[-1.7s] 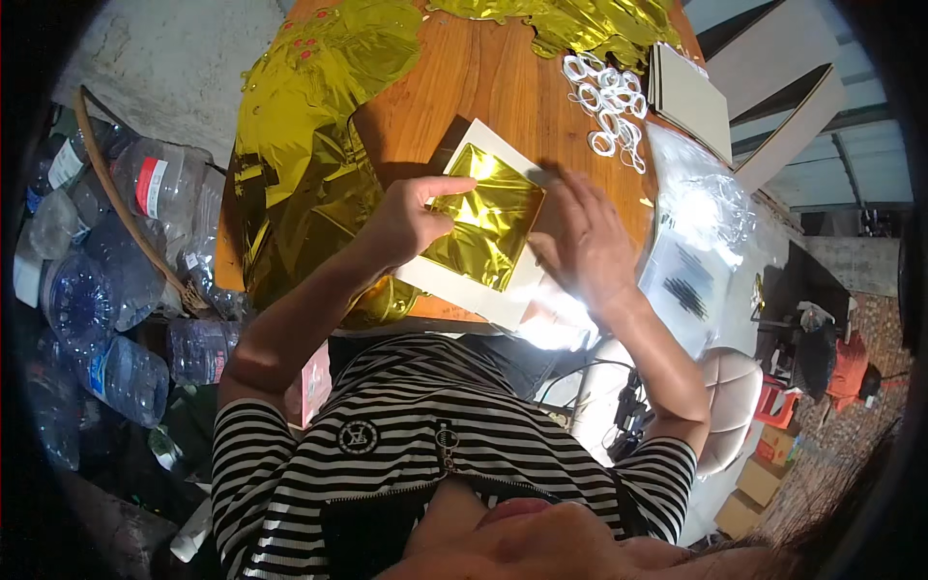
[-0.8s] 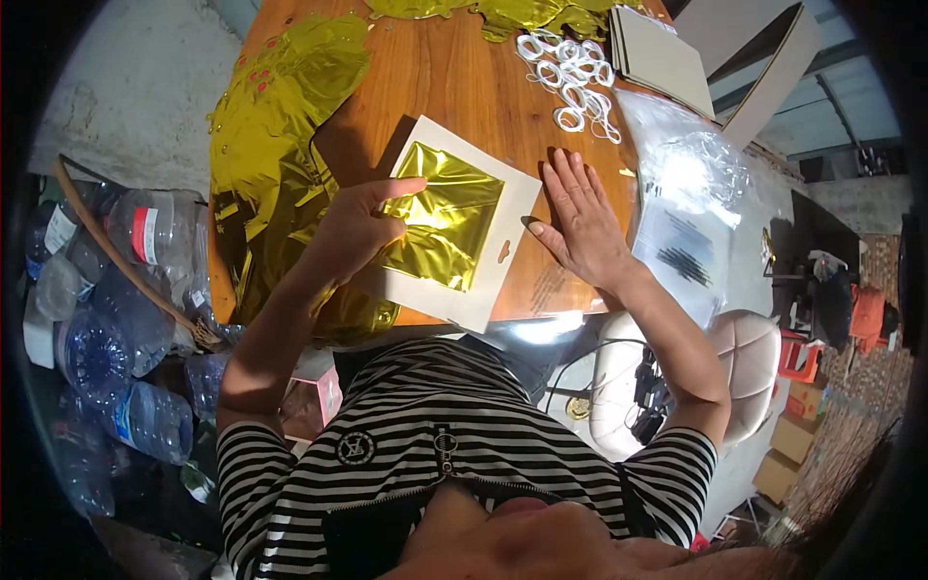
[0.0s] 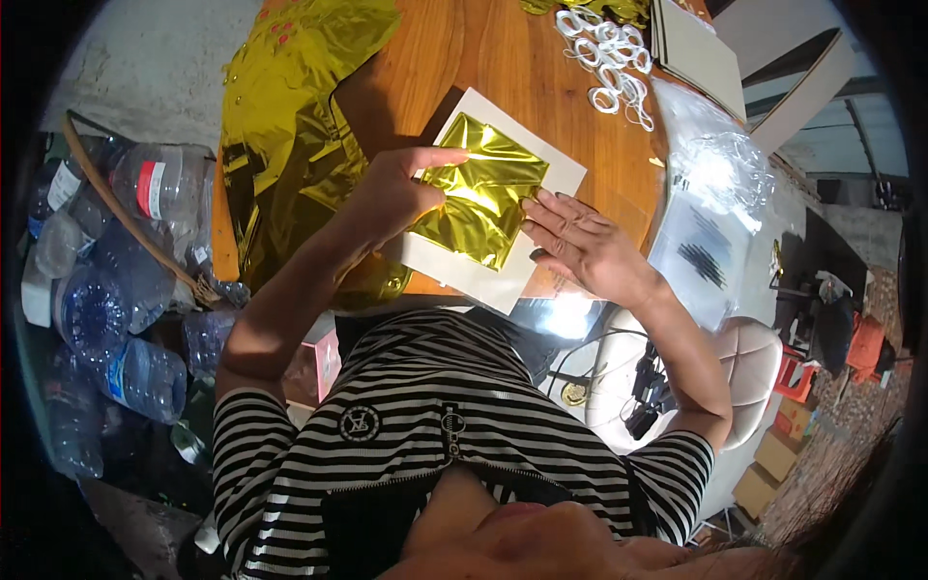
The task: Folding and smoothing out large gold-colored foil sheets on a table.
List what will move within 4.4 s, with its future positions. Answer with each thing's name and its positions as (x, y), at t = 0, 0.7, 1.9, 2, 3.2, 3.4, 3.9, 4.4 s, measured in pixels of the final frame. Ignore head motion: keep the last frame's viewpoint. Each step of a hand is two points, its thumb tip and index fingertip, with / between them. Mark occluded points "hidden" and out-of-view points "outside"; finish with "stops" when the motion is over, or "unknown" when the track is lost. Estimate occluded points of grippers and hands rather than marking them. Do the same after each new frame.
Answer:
cardboard card with folded gold foil: (484, 196) (477, 191) (479, 193) (479, 193) (502, 207) (501, 206) (506, 203) (509, 205)
clear plastic bag: (566, 290) (551, 280) (538, 284) (537, 284) (565, 264) (557, 272) (554, 263) (558, 264)
left hand: (439, 198)/(461, 155) (436, 191)/(463, 152) (443, 189)/(475, 151) (443, 188)/(475, 150) (466, 204)/(500, 174) stops
right hand: (543, 265)/(527, 223) (551, 250)/(526, 222) (514, 258)/(510, 240) (513, 259)/(510, 244) (547, 211)/(541, 202) (524, 243)/(523, 232) (552, 192)/(539, 180) (555, 177)/(544, 170)

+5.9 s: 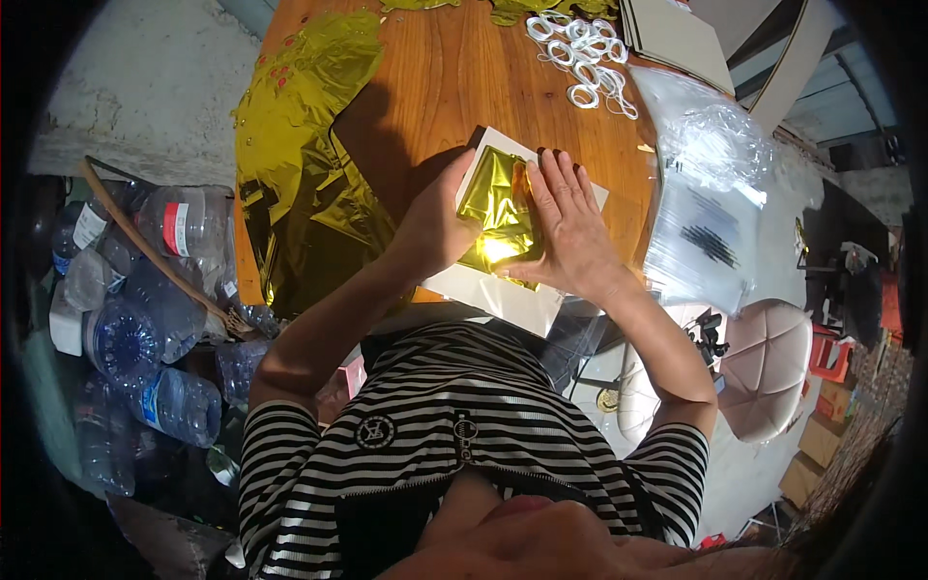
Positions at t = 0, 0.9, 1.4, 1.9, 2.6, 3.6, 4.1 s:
cardboard card with folded gold foil: (508, 220) (512, 231) (517, 238) (497, 165) (498, 188) (497, 181) (492, 173)
clear plastic bag: (539, 254) (534, 255) (529, 248) (503, 167) (497, 188) (495, 183) (490, 175)
left hand: (474, 220)/(471, 158) (490, 207)/(496, 190) (493, 208)/(493, 203) (446, 194)/(446, 181) (456, 294)/(462, 262) (461, 301)/(465, 261) (463, 300)/(465, 262)
right hand: (503, 272)/(535, 161) (519, 273)/(554, 163) (513, 275)/(543, 160) (515, 270)/(525, 217) (537, 272)/(532, 255) (504, 254)/(501, 238) (503, 246)/(499, 233)

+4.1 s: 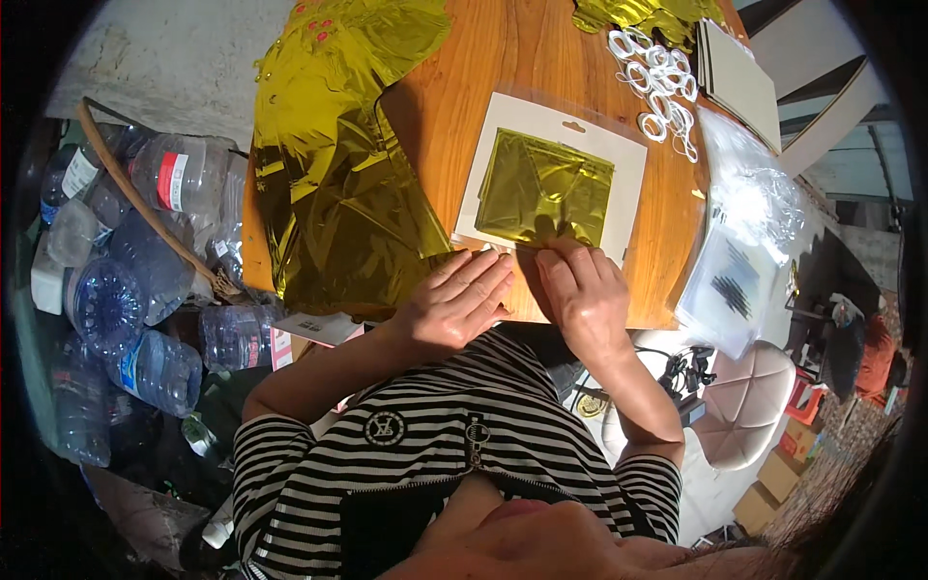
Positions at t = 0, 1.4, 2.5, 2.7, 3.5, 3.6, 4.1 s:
left hand: (494, 312)/(505, 275) (518, 315)/(542, 275) (535, 275)/(555, 214) (538, 225)/(535, 151) (523, 217)/(520, 149) (529, 216)/(531, 153) (532, 235)/(542, 200)
right hand: (548, 266)/(549, 253) (605, 267)/(613, 259) (585, 235)/(604, 190) (555, 207)/(584, 145) (726, 244)/(730, 228) (763, 237)/(764, 224) (770, 222)/(773, 212)

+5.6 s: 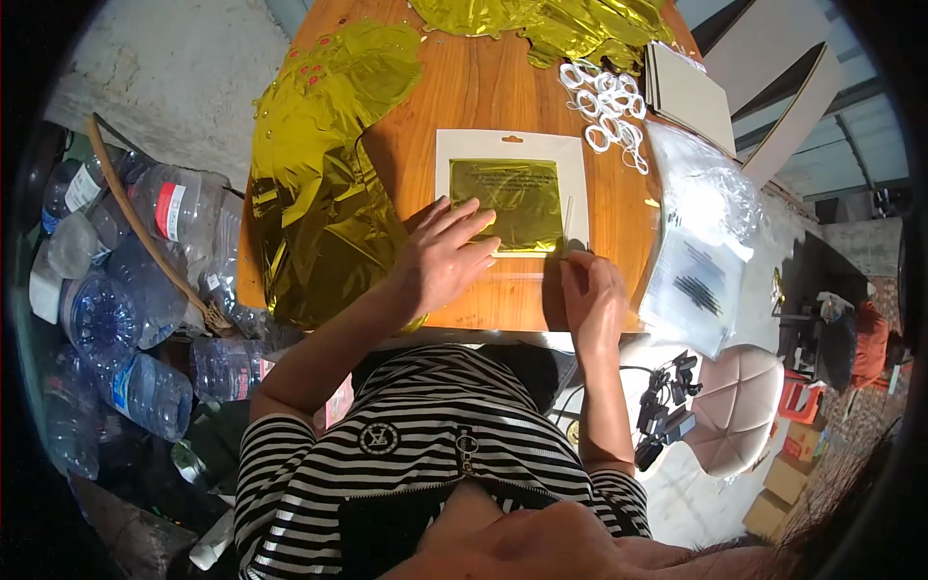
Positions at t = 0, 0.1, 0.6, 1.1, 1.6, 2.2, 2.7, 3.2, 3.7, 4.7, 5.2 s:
cardboard card with folded gold foil: (509, 199) (509, 199) (509, 199) (509, 199) (509, 199) (512, 201) (514, 235) (530, 255) stops
clear plastic bag: (509, 203) (509, 203) (509, 203) (509, 203) (509, 203) (512, 207) (512, 240) (524, 255) (520, 255) (528, 249) (528, 249)
thin clear straw: (568, 225) (569, 218) hidden hidden hidden hidden hidden (581, 270) stops
left hand: (485, 262)/(493, 241) (484, 263)/(492, 242) (539, 250)/(558, 218) (550, 250)/(572, 220) unknown
right hand: (570, 266)/(579, 260) (575, 262)/(584, 257) (570, 284)/(570, 271) (564, 286)/(567, 277) (561, 286)/(567, 279) (552, 418)/(548, 411) (596, 371)/(608, 359) (574, 335)/(582, 325) (582, 314)/(589, 317) (550, 331)/(568, 292) (553, 334)/(543, 301)

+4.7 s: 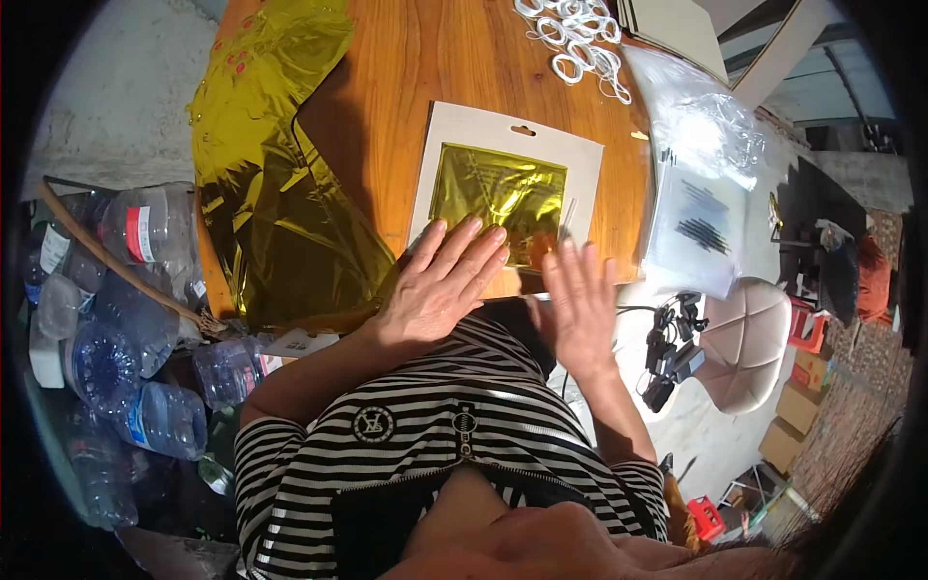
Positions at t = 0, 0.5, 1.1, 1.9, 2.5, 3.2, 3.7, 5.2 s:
cardboard card with folded gold foil: (503, 196) (503, 196) (506, 216) (644, 196) hidden hidden hidden hidden
clear plastic bag: (503, 196) (503, 196) (506, 216) (644, 196) hidden hidden hidden hidden
left hand: (478, 306)/(500, 250) (469, 301)/(472, 230) (444, 202)/(453, 185) (476, 189)/(490, 171) (334, 178)/(344, 164) (328, 48)/(328, 49) outside outside
right hand: (541, 288)/(555, 246) (545, 291)/(528, 258) (581, 311)/(609, 272) (690, 285)/(687, 273) (726, 231)/(719, 230) outside outside unknown

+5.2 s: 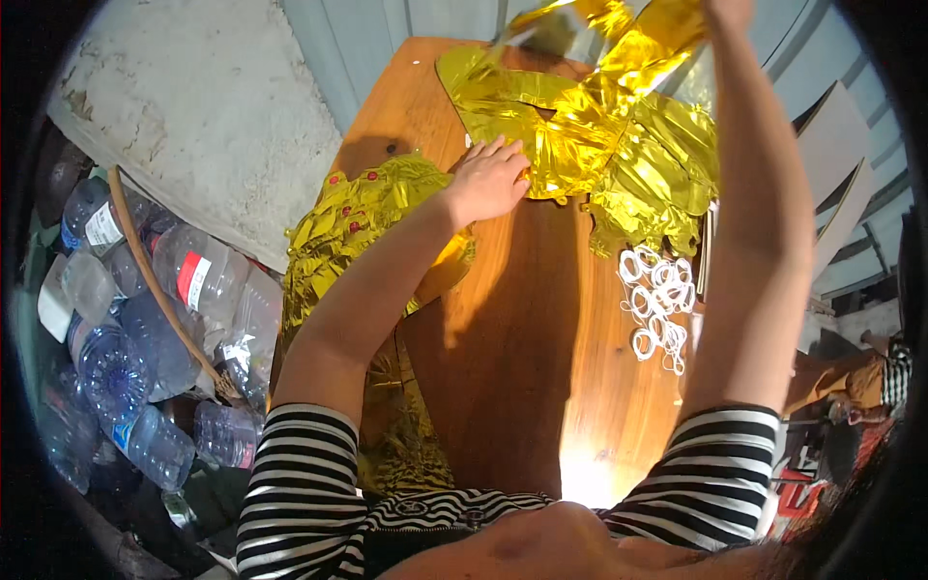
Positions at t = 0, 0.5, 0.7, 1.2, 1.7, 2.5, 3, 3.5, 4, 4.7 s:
gold foil number 4 balloon: (616, 61) (646, 87) (664, 104) (737, 195) (541, 417) (543, 405) stops
long gold foil balloon sheet: (380, 326) (380, 326) (380, 326) (380, 326) (380, 326) (380, 326) (377, 352) (383, 358) (381, 358) (385, 352)
left hand: (514, 181)/(513, 160) (518, 179)/(517, 158) (519, 179)/(518, 158) (564, 171)/(590, 212) (498, 284)/(496, 278) (331, 431)/(311, 396) (343, 405)/(325, 361) (371, 472)/(362, 449) (383, 464)/(371, 457) (386, 447)/(377, 441)

